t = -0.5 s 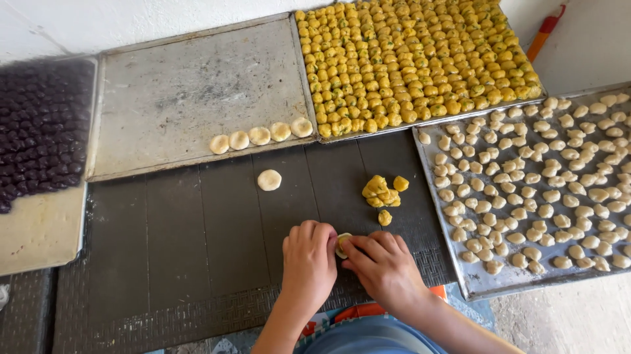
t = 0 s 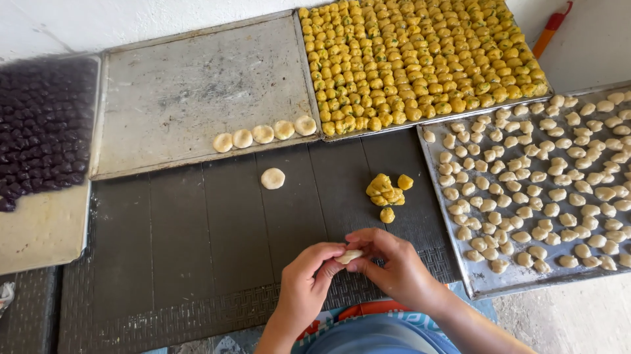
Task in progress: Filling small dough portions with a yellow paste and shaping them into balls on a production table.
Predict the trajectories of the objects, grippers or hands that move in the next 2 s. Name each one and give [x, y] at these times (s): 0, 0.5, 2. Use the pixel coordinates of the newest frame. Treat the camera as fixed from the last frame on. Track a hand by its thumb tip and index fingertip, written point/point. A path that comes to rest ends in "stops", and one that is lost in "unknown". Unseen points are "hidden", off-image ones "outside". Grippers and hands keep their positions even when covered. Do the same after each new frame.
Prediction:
pale dough piece with yellow filling: [348, 257] [338, 247] [340, 257]
left hand: [341, 259]/[343, 250] [341, 259]/[334, 241] [325, 251]/[327, 237]
right hand: [353, 263]/[348, 246] [345, 243]/[338, 245] [334, 255]/[334, 237]

